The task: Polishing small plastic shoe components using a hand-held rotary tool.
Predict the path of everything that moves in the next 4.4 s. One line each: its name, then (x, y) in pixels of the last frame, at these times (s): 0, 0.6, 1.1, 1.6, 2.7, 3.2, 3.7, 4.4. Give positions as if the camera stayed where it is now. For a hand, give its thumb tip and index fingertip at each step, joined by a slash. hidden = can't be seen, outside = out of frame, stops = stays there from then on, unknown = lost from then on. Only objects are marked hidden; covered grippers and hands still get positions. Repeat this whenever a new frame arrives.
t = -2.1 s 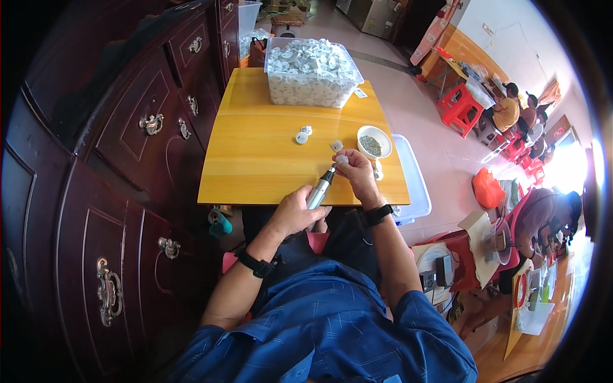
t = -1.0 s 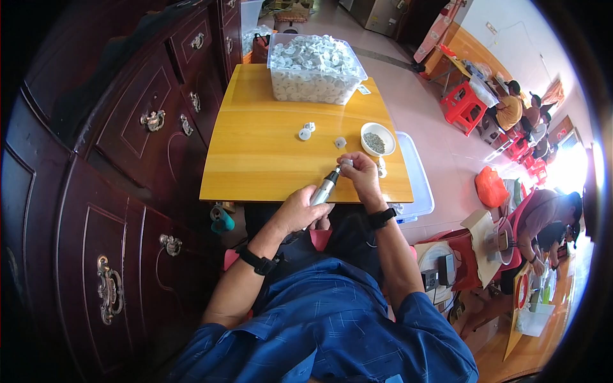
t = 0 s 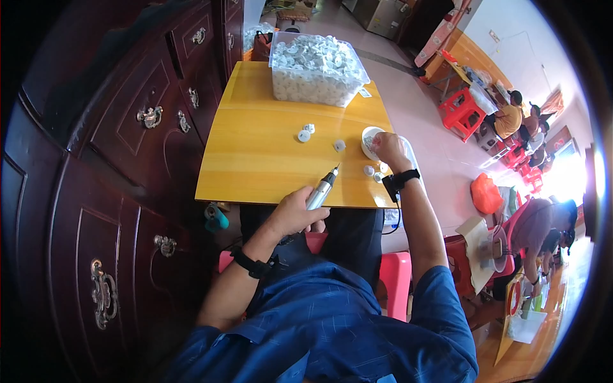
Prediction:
silver and black rotary tool: (322, 191) (323, 198) (327, 184) (327, 186) (326, 184) (327, 194) (330, 191) (306, 167)
left hand: (326, 211)/(319, 205) (326, 221)/(316, 207) (332, 210)/(324, 188) (329, 210)/(325, 189) (329, 206)/(323, 186) (328, 215)/(325, 194) (333, 214)/(327, 193) (319, 189)/(311, 174)
right hand: (374, 147)/(375, 143) (370, 146)/(372, 145) (373, 141)/(375, 141) (362, 152)/(360, 149) (352, 157)/(352, 156) (357, 164)/(359, 161) (359, 162)/(361, 157) (338, 138)/(333, 135)

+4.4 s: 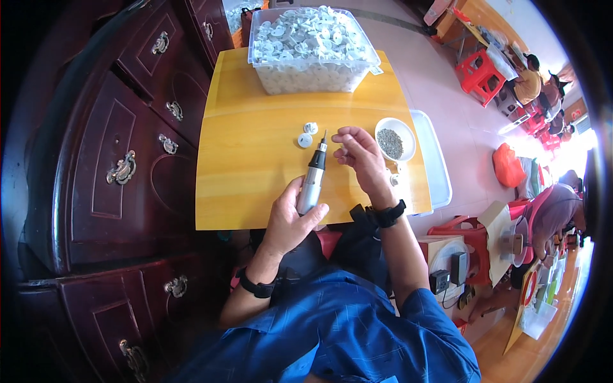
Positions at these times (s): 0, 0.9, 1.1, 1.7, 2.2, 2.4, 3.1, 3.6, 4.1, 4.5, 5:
silver and black rotary tool: (312, 180) (313, 177) (318, 180) (331, 192) (333, 194) (332, 194) (331, 193) (329, 192) (328, 190) (330, 194) (330, 198)
small round white plastic component: (305, 141) (329, 152) (340, 164) hidden hidden hidden hidden (351, 168) (354, 165) stops
left hand: (328, 207)/(319, 185) (325, 201)/(316, 181) (328, 204)/(320, 182) (335, 220)/(331, 188) (336, 224)/(329, 197) (336, 225)/(329, 196) (336, 221)/(330, 192) (334, 219)/(327, 190) (333, 218)/(326, 189) (334, 221)/(326, 195) (334, 225)/(324, 197)
right hand: (348, 136)/(343, 131) (328, 154)/(328, 147) (340, 164)/(341, 155) (363, 144)/(355, 143) (367, 146)/(364, 144) (369, 144)/(364, 144) (363, 148)/(362, 143) (362, 156)/(361, 151) (349, 166)/(356, 158) stops

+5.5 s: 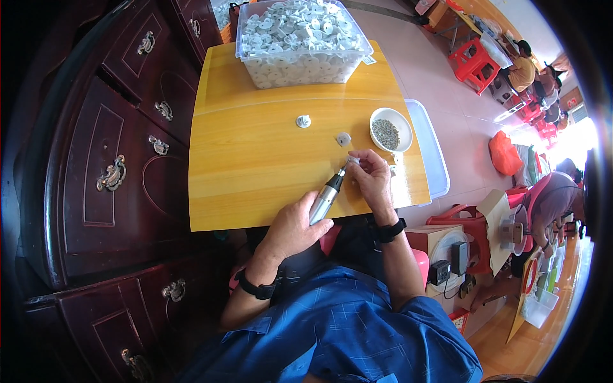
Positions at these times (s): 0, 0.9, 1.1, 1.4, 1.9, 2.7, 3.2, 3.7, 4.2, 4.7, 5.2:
silver and black rotary tool: (327, 197) (328, 197) (324, 193) (325, 193) (321, 193) stops
small round white plastic component: (353, 160) (354, 165) (368, 168) (378, 163) (378, 163) (378, 163) hidden hidden hidden hidden hidden
right hand: (349, 165)/(350, 156) (349, 166)/(351, 160) (366, 165)/(366, 159) (388, 149)/(389, 144) (373, 125)/(375, 126) (377, 130)/(380, 127) (351, 135)/(350, 131) (347, 138)/(346, 137) (346, 139)/(344, 138) (344, 143)/(340, 139) (347, 141)/(345, 137)

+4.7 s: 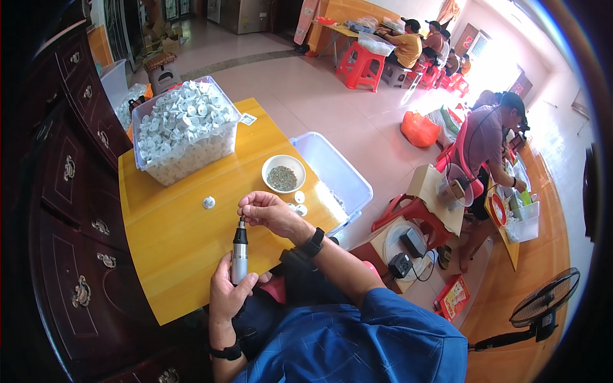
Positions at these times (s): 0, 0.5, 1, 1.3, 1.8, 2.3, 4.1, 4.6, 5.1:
silver and black rotary tool: (239, 253) (241, 254) (237, 253) (239, 250) (227, 245) (219, 244) (242, 252) stops
small round white plastic component: (209, 202) (209, 202) (209, 202) (209, 202) (209, 202) (216, 199) (240, 209) stops
left hand: (258, 274)/(245, 252) (257, 275)/(244, 253) (251, 276)/(241, 254) (256, 271)/(242, 250) (244, 262)/(228, 247) (239, 260)/(224, 246) (254, 270)/(240, 252) (254, 268)/(247, 261) (254, 269)/(247, 259)
right hand: (246, 207)/(242, 205) (247, 205)/(245, 202) (242, 207)/(239, 202) (247, 200)/(241, 195) (229, 210)/(225, 196) (217, 205)/(218, 198) (241, 211)/(238, 203) (244, 213)/(242, 208) (243, 214)/(241, 209)

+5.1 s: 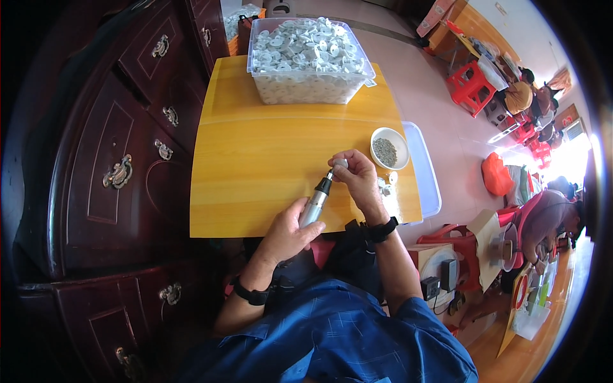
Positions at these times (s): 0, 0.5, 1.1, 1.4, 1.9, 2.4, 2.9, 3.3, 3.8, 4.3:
silver and black rotary tool: (316, 200) (311, 194) (312, 197) (311, 197) (312, 198) (278, 187) (223, 161) (223, 175) (218, 152) (218, 152)
white bowl of tiny screws: (389, 149) (389, 149) (389, 149) (389, 149) (389, 149) (392, 150) (390, 126) stops
left hand: (324, 224)/(319, 210) (321, 218)/(312, 197) (320, 221)/(312, 199) (319, 221)/(311, 199) (320, 223)/(310, 200) (289, 210)/(273, 187) (233, 177)/(214, 160) (228, 159)/(205, 145) (262, 19)/(248, 19) (299, 15)/(278, 19)
right hand: (335, 166)/(336, 161) (339, 164)/(337, 155) (371, 191)/(369, 181) (380, 194)/(377, 184) (424, 163)/(425, 155) (400, 150)/(398, 156) (396, 124)/(404, 120) (364, 53)/(370, 46) (338, 19)/(343, 22) (316, 22)/(326, 20)

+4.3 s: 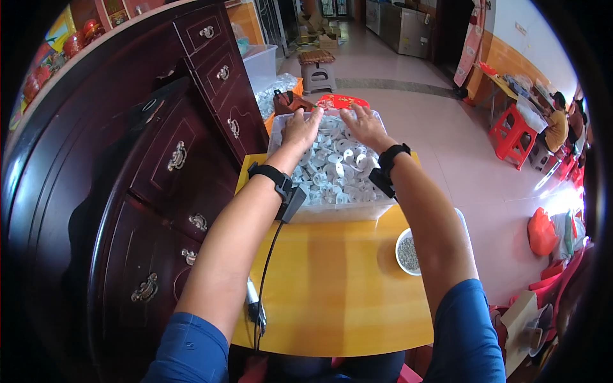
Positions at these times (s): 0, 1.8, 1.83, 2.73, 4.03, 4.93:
handful of white plastic components: hidden (328, 150) (331, 151) (331, 241) (332, 280) (332, 280)
left hand: (318, 108)/(299, 108) (329, 134)/(330, 135) (329, 134)/(331, 135) (325, 224)/(325, 216) (348, 158)/(317, 150) (367, 163)/(342, 153)
right hand: (338, 112)/(351, 103) (339, 138)/(338, 138) (338, 138)/(338, 139) (337, 226)/(337, 220) (347, 163)/(365, 149) (367, 167)/(369, 157)

